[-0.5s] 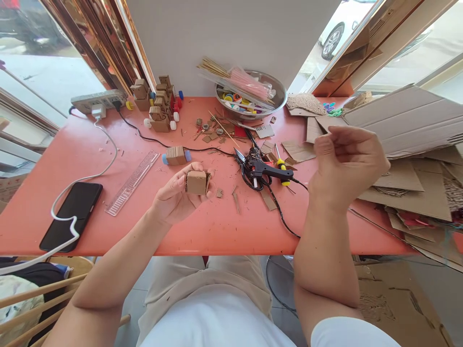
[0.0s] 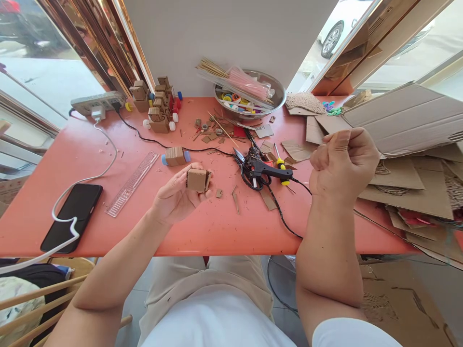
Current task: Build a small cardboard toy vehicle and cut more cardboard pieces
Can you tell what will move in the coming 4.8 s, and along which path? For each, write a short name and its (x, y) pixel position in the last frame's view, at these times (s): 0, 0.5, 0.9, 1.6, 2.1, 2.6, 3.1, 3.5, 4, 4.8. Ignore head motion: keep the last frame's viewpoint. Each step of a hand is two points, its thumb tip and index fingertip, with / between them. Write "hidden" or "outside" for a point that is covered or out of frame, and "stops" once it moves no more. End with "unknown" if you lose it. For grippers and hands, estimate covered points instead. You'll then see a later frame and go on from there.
small folded cardboard box: (198, 180) (208, 173) (212, 178) (218, 184) (215, 183) (217, 181) (218, 177) (218, 178) (215, 185) (213, 184)
left hand: (191, 177)/(197, 172) (205, 165)/(202, 168) (209, 177)/(201, 169) (219, 193)/(200, 173) (209, 179)/(214, 173) (212, 178)/(215, 173) (213, 184)/(206, 167) (214, 179)/(205, 168) (213, 181)/(205, 163) (222, 188)/(211, 170)
right hand: (346, 126)/(326, 148) (244, 160)/(246, 166) (233, 171)/(226, 177) (232, 171)/(235, 178) (221, 185)/(219, 181) (220, 185)/(219, 180) (220, 185)/(224, 178) (217, 188)/(220, 179) (224, 186)/(215, 185) (222, 187)/(211, 186)

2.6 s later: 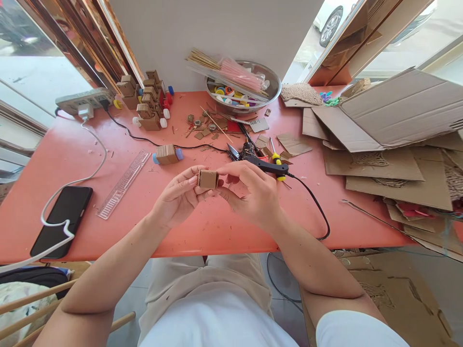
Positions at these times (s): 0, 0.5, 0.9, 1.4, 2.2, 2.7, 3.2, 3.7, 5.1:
small folded cardboard box: (208, 179) (210, 175) (210, 176) (207, 183) (204, 182) (205, 181) (209, 187) (214, 190) (214, 197)
left hand: (201, 177)/(207, 171) (203, 183)/(198, 165) (204, 178)/(196, 166) (203, 180)/(197, 160) (213, 186)/(203, 167) (214, 188)/(202, 172) (213, 191)/(209, 178) (208, 179)/(211, 179) (217, 191)/(211, 195)
right hand: (212, 183)/(210, 178) (212, 183)/(216, 176) (209, 186)/(212, 177) (216, 184)/(207, 184) (215, 185)/(202, 184) (211, 186)/(208, 177) (219, 180)/(211, 182) (221, 177)/(215, 184) (220, 188)/(214, 193)

